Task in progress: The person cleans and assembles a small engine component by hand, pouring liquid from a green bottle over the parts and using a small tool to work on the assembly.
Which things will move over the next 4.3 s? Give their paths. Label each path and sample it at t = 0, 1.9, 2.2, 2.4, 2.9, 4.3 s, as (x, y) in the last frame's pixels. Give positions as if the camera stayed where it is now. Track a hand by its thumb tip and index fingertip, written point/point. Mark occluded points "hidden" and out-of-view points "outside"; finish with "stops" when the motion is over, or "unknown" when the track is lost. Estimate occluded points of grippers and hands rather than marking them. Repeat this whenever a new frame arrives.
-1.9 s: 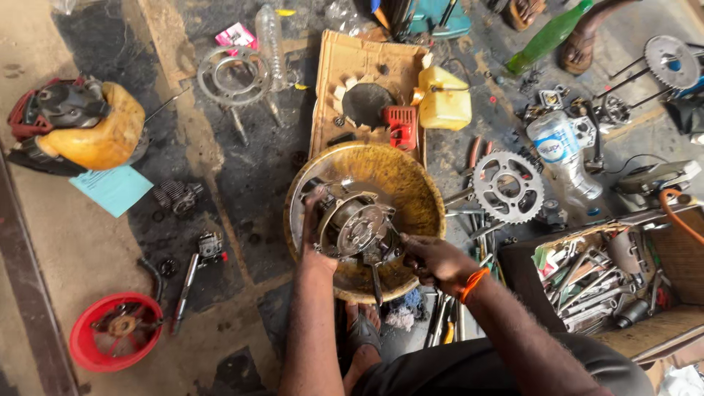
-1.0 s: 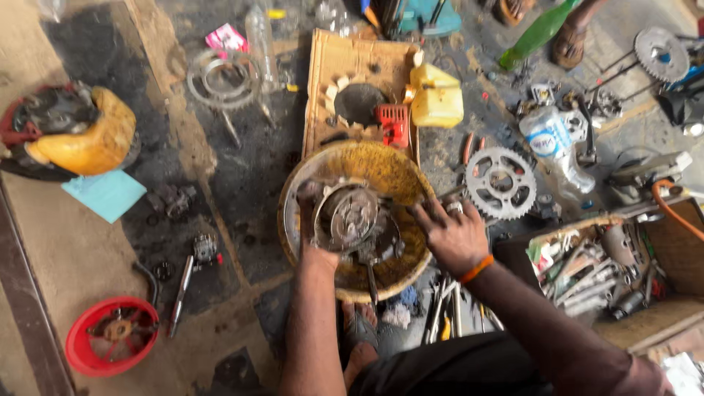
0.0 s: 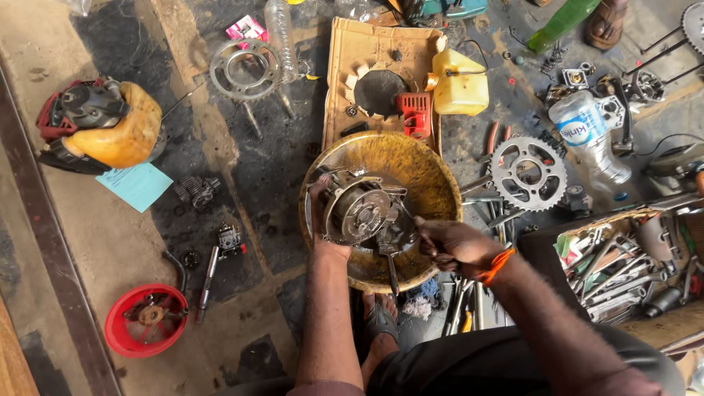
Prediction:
small metal engine assembly: (359, 209) (335, 205) (343, 212) (348, 215) stops
dark long-handled cleaning brush: (392, 267) (416, 229) (382, 220) (393, 219) (393, 256) (404, 222)
left hand: (322, 179)/(344, 173) (287, 194)/(318, 182) (306, 193)/(336, 183) (311, 196)/(341, 189) (308, 199)/(336, 187) (315, 204)/(333, 201)
right hand: (418, 232)/(415, 235) (415, 226)/(418, 213) (394, 233)/(384, 217) (383, 235)/(370, 215) (395, 239)/(378, 218) (395, 211)/(392, 206)

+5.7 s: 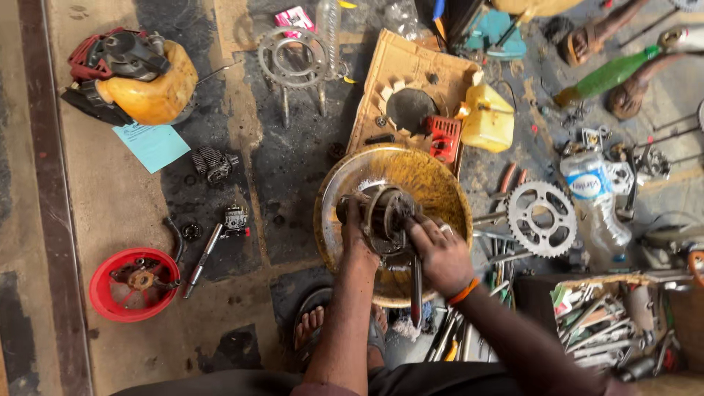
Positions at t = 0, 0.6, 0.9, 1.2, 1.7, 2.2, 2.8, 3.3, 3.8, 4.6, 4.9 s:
small metal engine assembly: (381, 218) (384, 225) (387, 225) (389, 228) (385, 219) (388, 215) (378, 203) (383, 211) (384, 202) (378, 205) (383, 211)
dark long-handled cleaning brush: (416, 275) (437, 253) (450, 229) (427, 255) (430, 245) (438, 260) (412, 252) (479, 252) (421, 278) (430, 269) (430, 260)
left hand: (350, 196)/(370, 195) (349, 203)/(376, 199) (353, 204)/(378, 200) (355, 202)/(381, 202) (347, 196)/(376, 192) (369, 192)/(351, 199) (380, 186)/(335, 186) (359, 185)/(356, 191) (344, 195)/(371, 184) stops
right hand: (411, 241)/(411, 219) (428, 239)/(423, 224) (425, 225)/(422, 215) (417, 232)/(414, 220) (414, 235)/(407, 214) (422, 226)/(421, 215) (398, 247)/(405, 240) (440, 238)/(443, 217) (407, 253)/(409, 228) (412, 257)/(402, 236) (417, 261)/(405, 238)

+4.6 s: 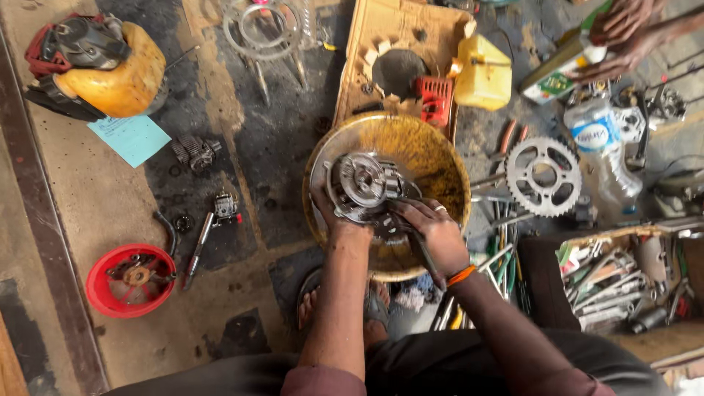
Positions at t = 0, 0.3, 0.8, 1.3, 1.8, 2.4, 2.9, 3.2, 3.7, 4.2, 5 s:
small metal engine assembly: (363, 185) (369, 191) (367, 187) (355, 186) (340, 194) (347, 199) (348, 206) (329, 205) (338, 202) (347, 214) (360, 205)
dark long-handled cleaning brush: (420, 247) (421, 237) (403, 249) (409, 241) (399, 231) (412, 222) (428, 234) (492, 249) (424, 215) (432, 232) (467, 206)
left hand: (326, 173)/(353, 160) (325, 175)/(351, 163) (326, 178)/(351, 167) (317, 181)/(343, 165) (320, 182)/(349, 173) (332, 183)/(358, 176) (319, 186)/(342, 174) (316, 187)/(336, 175) (337, 186)/(355, 180) (341, 184)/(358, 177) (335, 183)/(361, 173)
right hand: (401, 236)/(389, 215) (407, 239)/(393, 217) (398, 235)/(394, 216) (406, 231)/(402, 214) (398, 233)/(397, 215) (398, 209)/(400, 193) (406, 217)/(412, 202) (435, 237)/(434, 211) (405, 206)/(406, 191) (411, 214)/(410, 199) (410, 220)/(404, 202)

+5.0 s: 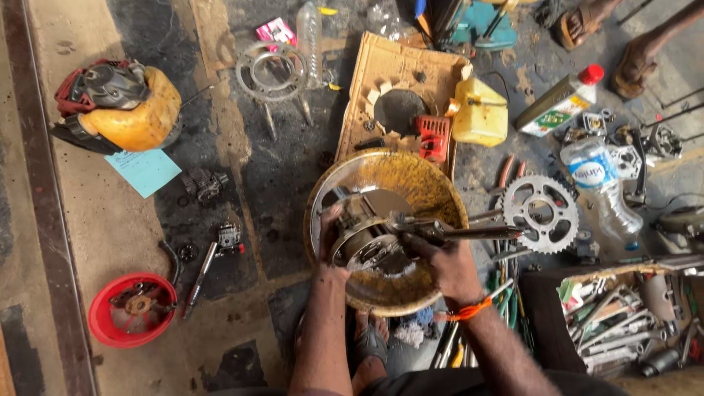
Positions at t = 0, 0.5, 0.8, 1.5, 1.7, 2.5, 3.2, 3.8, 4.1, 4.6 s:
small metal engine assembly: (361, 233) (365, 227) (370, 222) (367, 237) (365, 216) (360, 216) (382, 220) (400, 229) (423, 238) (383, 225)
dark long-handled cleaning brush: (462, 233) (445, 250) (430, 216) (416, 276) (405, 250) (394, 233) (474, 230) (478, 232) (484, 241) (455, 234)
left hand: (336, 212)/(362, 202) (333, 201)/(351, 195) (329, 206)/(351, 200) (327, 220)/(350, 202) (322, 216)/(348, 199) (324, 205)/(351, 197) (351, 203)/(355, 209) (408, 219)/(399, 193) (445, 258)/(432, 183) (338, 227)/(322, 214)
right hand: (409, 247)/(402, 230) (408, 234)/(414, 223) (406, 224)/(407, 213) (394, 242)/(395, 226) (392, 240)/(392, 225) (380, 216)/(378, 202) (441, 224)/(440, 219) (449, 220)/(423, 217) (437, 223)/(420, 216) (421, 220)/(423, 208)

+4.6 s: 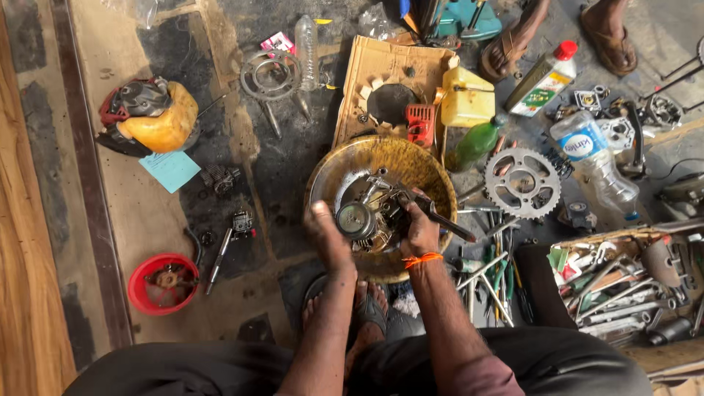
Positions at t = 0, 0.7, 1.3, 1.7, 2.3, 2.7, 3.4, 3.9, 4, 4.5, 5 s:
small metal engine assembly: (372, 215) (350, 198) (357, 200) (368, 199) (365, 200) (361, 194) (365, 196) (366, 197) (370, 192) (371, 190) (380, 191)
dark long-handled cleaning brush: (440, 219) (417, 230) (393, 231) (389, 233) (408, 210) (412, 212) (397, 245) (409, 217) (403, 226) (405, 232) (434, 199)
left hand: (318, 213)/(311, 205) (316, 206)/(332, 198) (324, 202)/(339, 201) (337, 203)/(350, 211) (329, 199)/(344, 201) (328, 200)/(339, 201) (337, 202)/(350, 204) (337, 197)/(353, 201) (340, 195)/(348, 203) (345, 194)/(356, 203) (349, 193)/(359, 190)
right hand: (406, 207)/(409, 197) (394, 222)/(396, 219) (392, 220)/(378, 207) (384, 230)/(380, 214) (386, 213)/(389, 208) (401, 214)/(395, 198) (399, 224)/(396, 208) (397, 209)/(398, 196) (394, 217)/(394, 203) (400, 218)/(396, 210) (411, 213)/(408, 195)

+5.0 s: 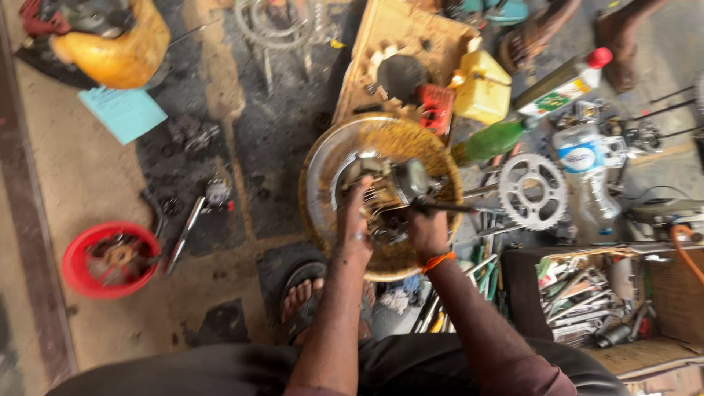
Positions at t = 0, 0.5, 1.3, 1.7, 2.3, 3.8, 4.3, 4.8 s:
small metal engine assembly: (392, 189) (382, 198) (363, 182) (350, 190) (388, 180) (368, 186) stops
dark long-handled cleaning brush: (442, 207) (386, 255) (385, 219) (379, 248) (417, 235) (379, 270) stops
green plastic bottle: (491, 141) (491, 141) (491, 141) (491, 141) (491, 141) (494, 151) (499, 144) (587, 158)
left hand: (360, 186)/(363, 182) (354, 201)/(358, 188) (332, 173)/(341, 177) (347, 172)/(356, 173) (363, 177)/(355, 178) (339, 178)/(345, 177) (330, 173)/(331, 172) (332, 189)/(362, 180)
right hand: (409, 215)/(410, 195) (391, 239)/(386, 221) (387, 229)/(382, 211) (387, 231)/(379, 211) (402, 224)/(396, 211) (508, 162)/(489, 152) (521, 150)/(504, 135) (575, 172)/(560, 151)

